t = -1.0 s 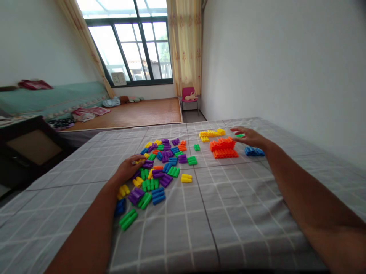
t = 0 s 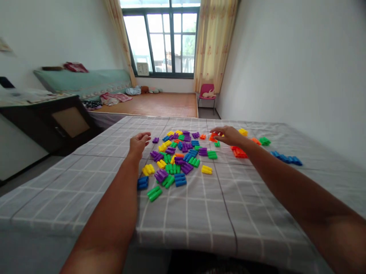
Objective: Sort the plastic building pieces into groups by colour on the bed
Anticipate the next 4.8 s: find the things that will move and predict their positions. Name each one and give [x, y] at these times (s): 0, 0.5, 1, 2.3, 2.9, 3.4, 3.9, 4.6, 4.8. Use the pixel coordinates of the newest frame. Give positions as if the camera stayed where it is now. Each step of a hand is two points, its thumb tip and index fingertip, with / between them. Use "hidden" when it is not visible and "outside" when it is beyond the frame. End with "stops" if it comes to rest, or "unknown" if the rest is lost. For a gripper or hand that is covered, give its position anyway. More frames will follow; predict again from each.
orange building piece: [214, 138] [249, 147] [249, 152] hidden hidden hidden hidden hidden hidden
yellow building piece: [207, 170] [207, 170] [207, 170] [225, 131] hidden hidden hidden hidden hidden
yellow building piece: [163, 148] [163, 148] [163, 148] [163, 148] [163, 148] [164, 146] [168, 140] [237, 123] [240, 127]
left hand: [149, 136]/[150, 135] [156, 140]/[156, 139] [158, 141]/[158, 140] [150, 138]/[150, 137] [155, 139]/[155, 138] [166, 151]/[166, 146] [168, 145]/[166, 138] [169, 144]/[167, 141] [170, 144]/[168, 142]
right hand: [216, 138]/[213, 134] [249, 150]/[246, 149] [254, 154]/[245, 150] [228, 134]/[221, 129] [207, 135]/[203, 132] [170, 146]/[165, 145] [172, 144]/[166, 138] [239, 126]/[235, 122] [242, 130]/[238, 127]

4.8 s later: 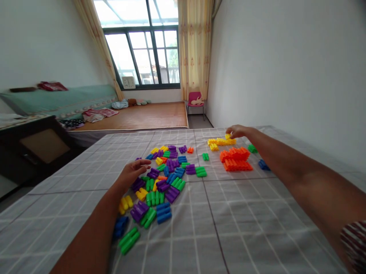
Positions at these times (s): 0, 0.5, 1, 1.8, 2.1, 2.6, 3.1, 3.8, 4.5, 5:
yellow building piece: [228, 136] [215, 135] [226, 136] hidden hidden hidden hidden hidden hidden hidden
yellow building piece: [164, 148] [164, 148] [164, 148] [164, 148] [164, 148] [166, 149] [171, 152] [169, 164] [175, 164] [221, 139]
yellow building piece: hidden hidden hidden [153, 153] [153, 153] [153, 153] [164, 150] [165, 165] [171, 166] [172, 169]
purple building piece: [138, 161] [138, 161] [138, 161] [138, 161] [138, 161] [138, 161] [138, 161] [138, 161] [144, 154] hidden
left hand: [151, 168]/[151, 164] [152, 168]/[152, 165] [154, 169]/[154, 167] [138, 161]/[138, 158] [133, 163]/[134, 160] [136, 163]/[137, 159] [157, 166]/[157, 156] [155, 170]/[155, 165] [150, 161]/[151, 161] [144, 163]/[144, 161]
right hand: [231, 139]/[227, 136] [217, 138]/[215, 135] [228, 140]/[224, 137] [205, 141]/[200, 139] [173, 152]/[167, 151] [169, 150]/[166, 147] [174, 155]/[173, 153] [169, 165]/[169, 163] [178, 163]/[175, 162] [219, 139]/[220, 138]

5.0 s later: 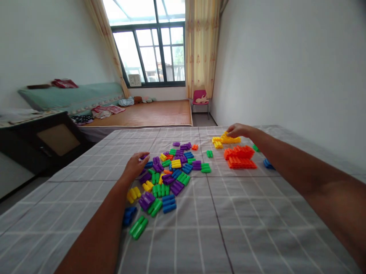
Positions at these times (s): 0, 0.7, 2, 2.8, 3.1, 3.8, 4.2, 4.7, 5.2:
yellow building piece: [176, 164] [176, 164] [217, 143] hidden hidden hidden hidden hidden hidden
yellow building piece: [134, 194] [134, 194] [134, 194] [134, 194] [130, 189] [205, 138] [224, 139] hidden hidden
yellow building piece: [148, 186] [148, 186] [148, 186] [161, 174] [164, 171] [164, 171] [164, 171] [164, 171] [168, 171]
left hand: [150, 157]/[150, 155] [151, 161]/[154, 158] [138, 154]/[140, 150] [133, 155]/[134, 152] [133, 155]/[134, 152] [139, 156]/[140, 153] [141, 156]/[141, 154] [143, 157]/[143, 155] [144, 157]/[145, 155]
right hand: [223, 137]/[225, 136] [200, 147]/[197, 147] [201, 143]/[205, 144] [150, 182]/[153, 181] [132, 195]/[131, 187] [206, 143]/[201, 138] [225, 141]/[220, 138] [175, 160]/[168, 159] [174, 176]/[162, 170]

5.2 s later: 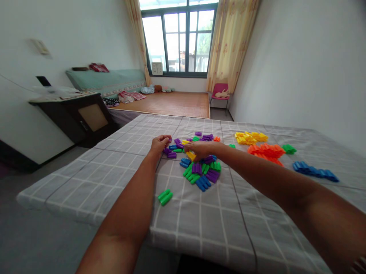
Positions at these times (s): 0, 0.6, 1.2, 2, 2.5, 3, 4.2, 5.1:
yellow building piece: [191, 155] [192, 152] [193, 153] [189, 154] [188, 156] [187, 156] [261, 136] hidden
yellow building piece: [194, 156] [194, 156] [194, 156] [194, 156] [194, 156] [194, 156] [194, 156] [197, 147]
left hand: [171, 139]/[171, 137] [172, 139]/[172, 138] [173, 140]/[173, 139] [175, 141]/[174, 139] [175, 141]/[175, 140] [175, 141]/[175, 140] stops
right hand: [196, 161]/[185, 153] [195, 145]/[194, 146] [195, 159]/[192, 150] [190, 160]/[186, 152] [190, 153]/[188, 150] [189, 159]/[187, 152] [262, 137]/[261, 134] [199, 150]/[194, 144]

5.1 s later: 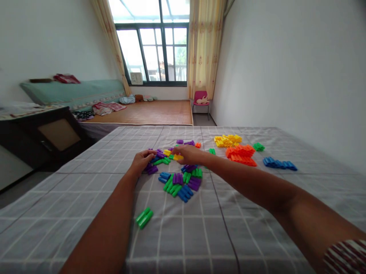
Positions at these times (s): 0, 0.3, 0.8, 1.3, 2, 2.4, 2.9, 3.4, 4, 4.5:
yellow building piece: [178, 157] [235, 137] [237, 139] [236, 139] hidden hidden hidden hidden hidden hidden
yellow building piece: [168, 152] [168, 152] [168, 152] [168, 152] [166, 152] [179, 151] [221, 132] [232, 137] hidden hidden
purple building piece: [201, 160] [201, 160] [201, 160] [201, 160] [201, 160] [201, 160] [201, 160] [201, 160] [201, 159] [209, 164]
left hand: [157, 155]/[157, 154] [158, 155]/[157, 154] [158, 155]/[157, 154] [158, 155]/[157, 154] [156, 156]/[158, 154] [157, 156]/[159, 155] [158, 156]/[158, 155] [158, 155]/[158, 155] [161, 157]/[162, 155] [186, 169]/[188, 164]
right hand: [180, 160]/[175, 154] [232, 136]/[234, 135] [235, 138]/[239, 142] [237, 143]/[237, 143] [168, 154]/[163, 153] [181, 153]/[178, 150] [220, 133]/[220, 130] [231, 139]/[234, 139] [201, 161]/[198, 158] [214, 168]/[210, 167]

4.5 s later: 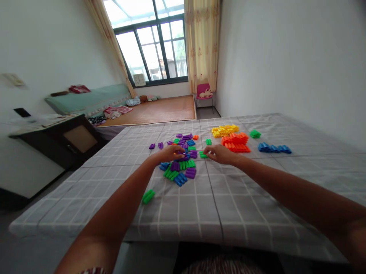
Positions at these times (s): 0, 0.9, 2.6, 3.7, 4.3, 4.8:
purple building piece: [204, 153] [220, 160] [249, 163] stops
left hand: [181, 158]/[184, 154] [211, 155]/[217, 149] [185, 163]/[191, 160] [162, 153]/[165, 150] [159, 161]/[159, 155] [153, 156]/[155, 155]
right hand: [207, 156]/[204, 155] [220, 155]/[222, 157] [205, 142]/[202, 142] [196, 145]/[193, 143] [202, 145]/[198, 140] [193, 142]/[191, 140]

